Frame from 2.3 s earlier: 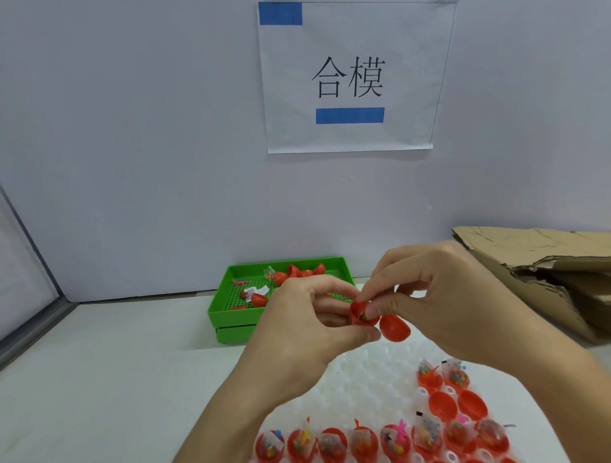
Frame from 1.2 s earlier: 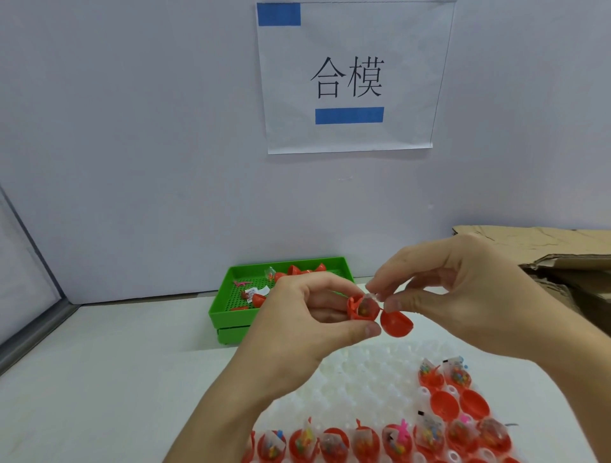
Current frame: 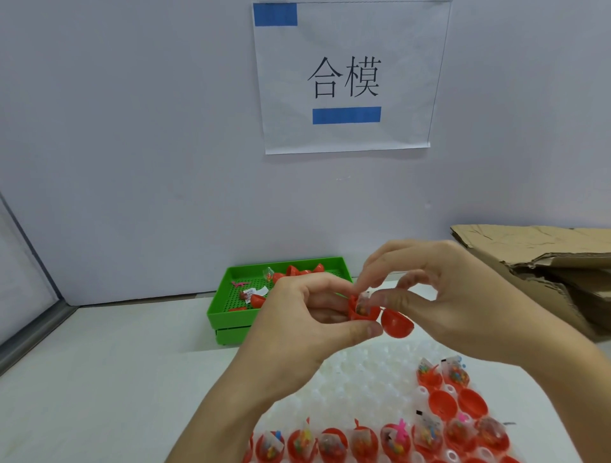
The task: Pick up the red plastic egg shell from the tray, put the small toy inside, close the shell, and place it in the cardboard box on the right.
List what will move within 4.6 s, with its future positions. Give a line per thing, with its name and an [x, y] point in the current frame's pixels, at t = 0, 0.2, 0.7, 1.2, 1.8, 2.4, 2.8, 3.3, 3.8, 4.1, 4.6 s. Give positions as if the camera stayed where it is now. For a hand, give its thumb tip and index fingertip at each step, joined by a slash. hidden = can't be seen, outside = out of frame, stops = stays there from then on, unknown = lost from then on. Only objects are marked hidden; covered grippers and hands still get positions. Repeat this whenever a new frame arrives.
red plastic egg shell: [380, 315] [379, 315] [361, 292] [355, 276] [360, 272] [358, 272] [358, 266] [359, 270] [357, 269] [355, 273] [357, 263]
small colorful toy in clear wrapper: [365, 304] [364, 306] [346, 283] [342, 282] [349, 275] hidden hidden hidden hidden hidden hidden
left hand: [384, 331]/[374, 300] [386, 331]/[375, 299] [371, 305]/[355, 279] [370, 302]/[347, 281] [363, 284]/[357, 267] [380, 292]/[358, 251] [363, 271]/[364, 259] [370, 280]/[354, 250] [370, 274]/[362, 257] [362, 270]/[361, 270] [354, 265]/[355, 235]
right hand: [367, 295]/[352, 295] [364, 295]/[350, 300] [390, 276]/[360, 252] [372, 277]/[360, 261] [379, 284]/[365, 256] [375, 281]/[363, 255] [375, 276]/[365, 252] [376, 279]/[363, 250] [372, 278]/[361, 250] [367, 284]/[358, 254] [363, 275]/[356, 250]

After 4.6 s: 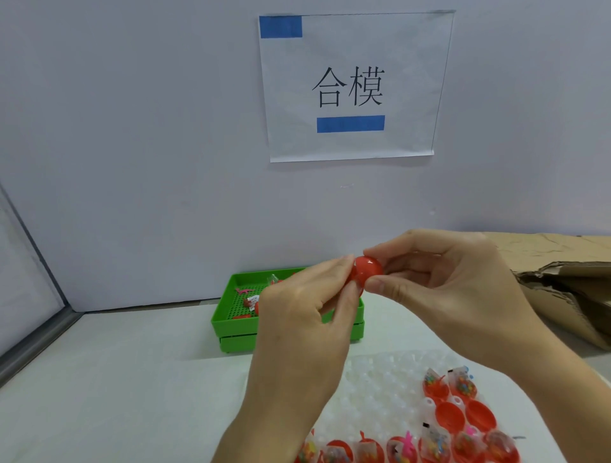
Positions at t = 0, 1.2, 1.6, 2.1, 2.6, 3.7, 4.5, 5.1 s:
red plastic egg shell: [363, 273] [364, 267] [361, 266] [354, 273] [351, 274] [352, 270] [348, 276] [349, 283]
left hand: [359, 274]/[361, 244] [374, 286]/[377, 247] [371, 283]/[373, 248] [368, 273]/[365, 260] [370, 279]/[364, 265] [366, 293]/[362, 248] [365, 302]/[364, 252] [345, 295]/[368, 259]
right hand: [369, 286]/[362, 260] [379, 275]/[370, 251] [380, 279]/[370, 251] [370, 285]/[360, 255] [363, 289]/[358, 259] [367, 280]/[360, 251] [364, 290]/[364, 269] [356, 294]/[359, 279]

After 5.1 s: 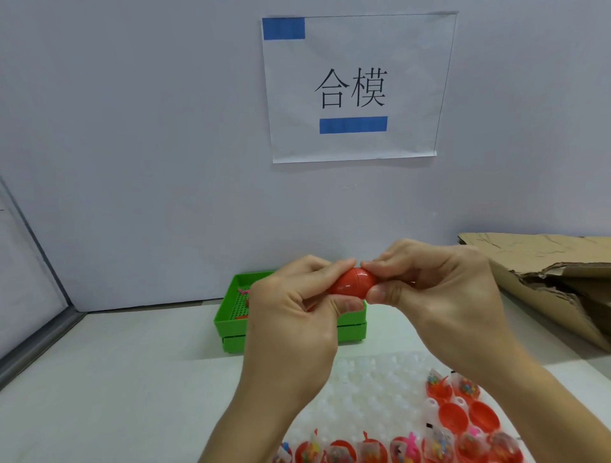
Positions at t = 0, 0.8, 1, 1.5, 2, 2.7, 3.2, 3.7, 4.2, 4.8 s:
red plastic egg shell: [352, 284] [350, 271] [356, 268] [354, 280] [373, 278] [357, 284] [367, 286] [369, 282] [366, 273] [338, 289]
left hand: [349, 295]/[372, 259] [370, 280]/[369, 255] [383, 286]/[377, 251] [388, 305]/[377, 261] [387, 304]/[394, 265] [359, 302]/[372, 252] [375, 306]/[378, 254] [383, 304]/[385, 246] [381, 305]/[369, 242] [364, 307]/[335, 291]
right hand: [359, 294]/[363, 279] [375, 266]/[363, 250] [381, 264]/[368, 253] [384, 282]/[362, 260] [386, 270]/[339, 280] [354, 285]/[324, 273] [351, 281]/[327, 267] [347, 297]/[334, 254] [359, 292]/[342, 227] [340, 284]/[322, 280]

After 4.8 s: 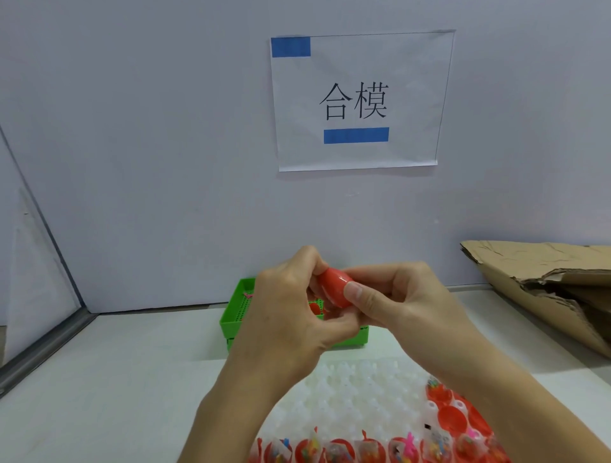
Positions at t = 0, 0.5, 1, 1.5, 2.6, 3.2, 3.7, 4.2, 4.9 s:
red plastic egg shell: [337, 287] [354, 264] [344, 276] [341, 283] [336, 277] [350, 292] [349, 285] [354, 290] [347, 272]
left hand: [362, 305]/[334, 289] [381, 288]/[354, 245] [381, 290]/[349, 270] [371, 300]/[345, 280] [364, 290]/[342, 271] [356, 307]/[366, 252] [370, 302]/[363, 267] [350, 301]/[363, 268] [371, 289]/[358, 244]
right hand: [339, 283]/[322, 278] [368, 262]/[326, 264] [352, 263]/[314, 283] [342, 273]/[319, 288] [343, 276]/[313, 281] [344, 303]/[328, 287] [365, 292]/[356, 285] [362, 295]/[364, 295] [364, 267]/[348, 258]

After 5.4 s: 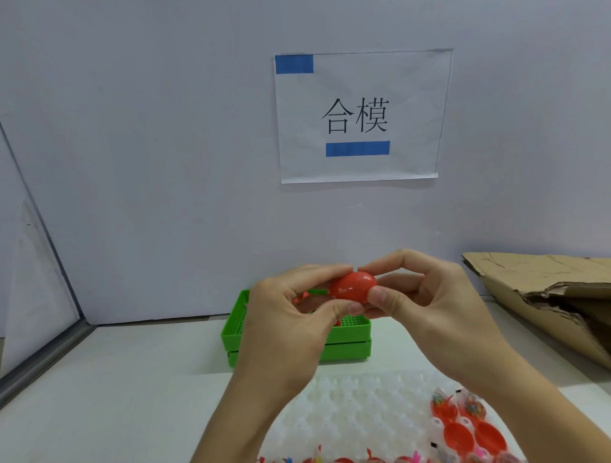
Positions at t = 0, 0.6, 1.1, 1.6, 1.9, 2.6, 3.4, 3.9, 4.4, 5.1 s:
red plastic egg shell: [353, 287] [353, 286] [359, 290] [356, 286] [354, 281] [357, 283] [361, 297] [364, 287] [360, 282] [362, 282]
left hand: [360, 306]/[361, 270] [354, 300]/[361, 264] [338, 296]/[364, 264] [375, 298]/[374, 274] [366, 296]/[359, 261] [373, 303]/[370, 267] [351, 299]/[374, 277] [372, 295]/[380, 281] [386, 296]/[374, 257] [392, 302]/[368, 264]
right hand: [367, 291]/[358, 278] [362, 284]/[363, 284] [364, 292]/[371, 298] [363, 289]/[362, 284] [385, 273]/[357, 269] [374, 283]/[366, 282] [366, 299]/[372, 303] [367, 287]/[376, 292] [373, 280]/[367, 278] [388, 280]/[364, 268]

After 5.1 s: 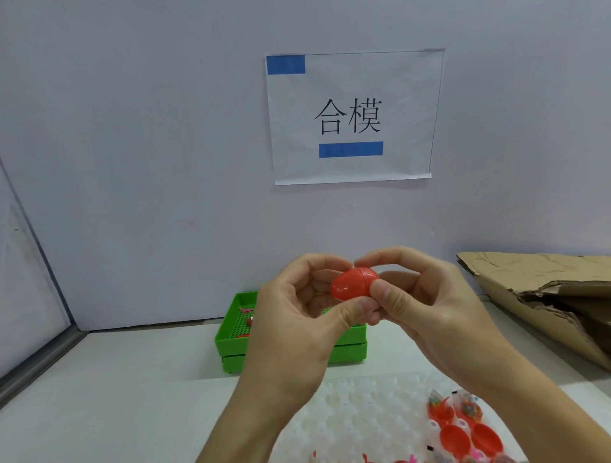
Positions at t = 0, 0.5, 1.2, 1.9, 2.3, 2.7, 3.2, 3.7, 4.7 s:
red plastic egg shell: [354, 284] [352, 295] [351, 292] [347, 282] [342, 285] [339, 298] [334, 290] [323, 284] [340, 307]
small colorful toy in clear wrapper: hidden hidden hidden [355, 281] [343, 285] [330, 353] [333, 447] [333, 447] hidden
small folded white paper slip: hidden hidden hidden hidden hidden [325, 299] [302, 280] [290, 293] [269, 318]
left hand: [384, 305]/[360, 265] [363, 313]/[363, 284] [366, 308]/[364, 285] [362, 296]/[349, 268] [330, 282]/[336, 264] [331, 298]/[348, 288] [309, 281]/[312, 285] [282, 304]/[295, 293] [341, 438]/[332, 426]
right hand: [379, 283]/[356, 270] [359, 301]/[366, 299] [361, 297]/[353, 289] [370, 276]/[348, 271] [372, 291]/[351, 283] [356, 296]/[339, 292] [349, 286]/[338, 287] [338, 292]/[320, 280] [354, 302]/[332, 290]

